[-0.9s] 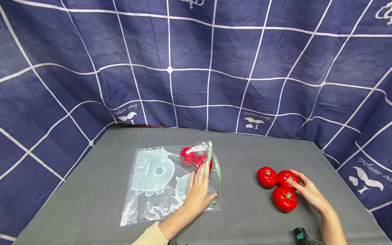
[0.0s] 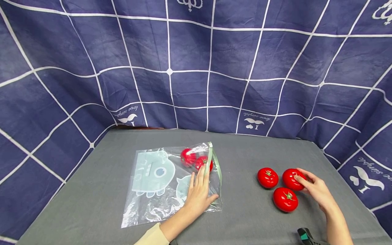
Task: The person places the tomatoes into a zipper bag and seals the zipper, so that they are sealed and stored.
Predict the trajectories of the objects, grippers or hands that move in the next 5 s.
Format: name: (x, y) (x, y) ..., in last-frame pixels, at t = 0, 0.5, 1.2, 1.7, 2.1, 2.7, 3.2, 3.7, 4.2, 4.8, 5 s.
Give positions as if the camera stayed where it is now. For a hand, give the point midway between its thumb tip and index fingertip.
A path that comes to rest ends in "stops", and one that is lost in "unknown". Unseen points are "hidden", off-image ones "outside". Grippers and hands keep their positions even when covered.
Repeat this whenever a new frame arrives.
red tomato: (294, 180) (290, 169) (263, 166) (246, 166) (236, 166) (225, 165) (221, 164) (217, 164) (215, 163) (209, 164) (208, 164)
red tomato: (188, 157) (188, 157) (188, 157) (188, 157) (188, 157) (188, 157) (188, 157) (182, 158) (179, 158) (173, 160) (172, 161)
red tomato: (204, 165) (204, 165) (204, 165) (204, 165) (204, 165) (204, 165) (203, 164) (198, 165) (196, 165) (190, 165) (190, 165)
right hand: (297, 176) (294, 165) (264, 159) (246, 160) (237, 160) (225, 160) (222, 159) (217, 159) (213, 158) stops

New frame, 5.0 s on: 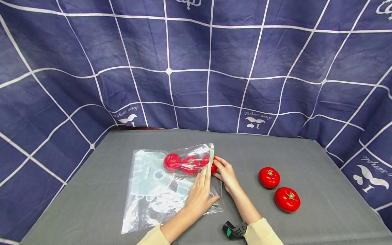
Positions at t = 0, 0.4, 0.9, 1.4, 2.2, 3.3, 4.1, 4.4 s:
red tomato: (287, 199) (287, 199) (287, 199) (287, 199) (287, 199) (287, 199) (284, 204) (281, 204)
right hand: (212, 160) (214, 162) (212, 164) (224, 164) (264, 173) (293, 194) (288, 200) (286, 200)

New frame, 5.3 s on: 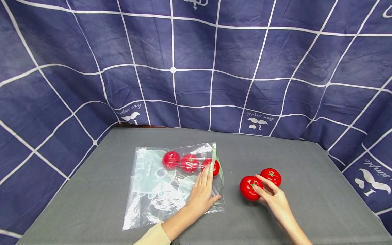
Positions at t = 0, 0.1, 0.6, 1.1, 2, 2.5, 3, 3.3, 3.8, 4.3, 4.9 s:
red tomato: (211, 167) (211, 167) (211, 167) (211, 167) (206, 166) (200, 166) (198, 166) (197, 165) (194, 167) (190, 167) (189, 167)
red tomato: (251, 188) (249, 186) (233, 172) (230, 166) (225, 166) (221, 165) (218, 163) (217, 163) (212, 166) (209, 165) (207, 165)
red tomato: (171, 161) (171, 161) (171, 161) (171, 161) (170, 160) (165, 160) (163, 160) (161, 160) (158, 161) (155, 161) (153, 161)
red tomato: (190, 163) (190, 163) (190, 163) (190, 163) (188, 163) (183, 163) (180, 163) (179, 163) (175, 163) (172, 163) (171, 163)
right hand: (255, 183) (252, 180) (235, 167) (231, 161) (226, 161) (222, 160) (220, 160) (219, 159) (215, 161) (216, 162) (220, 162)

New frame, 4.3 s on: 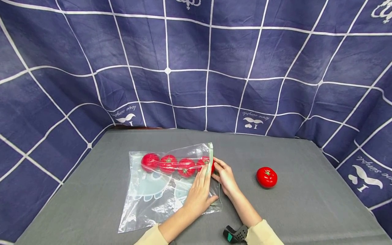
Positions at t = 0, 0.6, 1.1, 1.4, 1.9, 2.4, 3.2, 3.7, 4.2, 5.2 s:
red tomato: (267, 177) (267, 177) (267, 177) (267, 177) (267, 177) (267, 177) (267, 177) (267, 178) (264, 180) (257, 179)
right hand: (212, 162) (216, 162) (220, 159) (225, 158) (237, 161) (252, 167) (276, 173) (274, 175) (264, 178) (259, 175)

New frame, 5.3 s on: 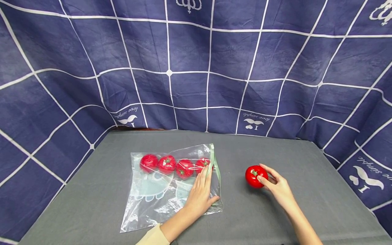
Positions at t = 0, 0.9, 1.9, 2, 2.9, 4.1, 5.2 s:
red tomato: (203, 167) (203, 167) (203, 167) (203, 167) (200, 167) (197, 162) (197, 162)
red tomato: (256, 177) (230, 163) (222, 164) (222, 164) (219, 169) (215, 167) (213, 170)
red tomato: (167, 165) (167, 165) (167, 165) (167, 165) (164, 165) (160, 167) (160, 168)
right hand: (259, 173) (231, 159) (223, 161) (223, 162) (219, 166) (213, 164) (222, 163)

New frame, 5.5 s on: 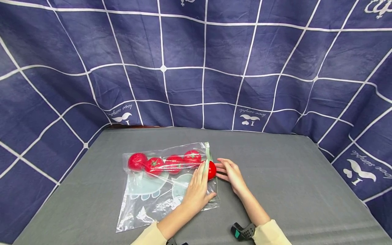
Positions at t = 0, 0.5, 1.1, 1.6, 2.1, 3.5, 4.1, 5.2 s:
clear zipper bag with green seal: (167, 184) (169, 184) (169, 183) (169, 183) (170, 183) (169, 182) (177, 187) (188, 188)
red tomato: (174, 165) (174, 165) (174, 165) (174, 165) (174, 165) (177, 166) (178, 170) (188, 178)
red tomato: (208, 170) (199, 174) (202, 176) (202, 176) (202, 176) (194, 177) (200, 177) (207, 174)
red tomato: (137, 162) (137, 162) (137, 162) (137, 162) (137, 162) (139, 163) (139, 172) (151, 186)
red tomato: (155, 166) (155, 166) (155, 166) (155, 166) (155, 166) (155, 166) hidden (169, 183)
left hand: (210, 181) (213, 176) (212, 170) (207, 157) (206, 143) (193, 144) (187, 146) (176, 151)
right hand: (218, 162) (213, 163) (223, 169) (225, 188) (225, 196) (220, 198) (229, 193) (239, 170)

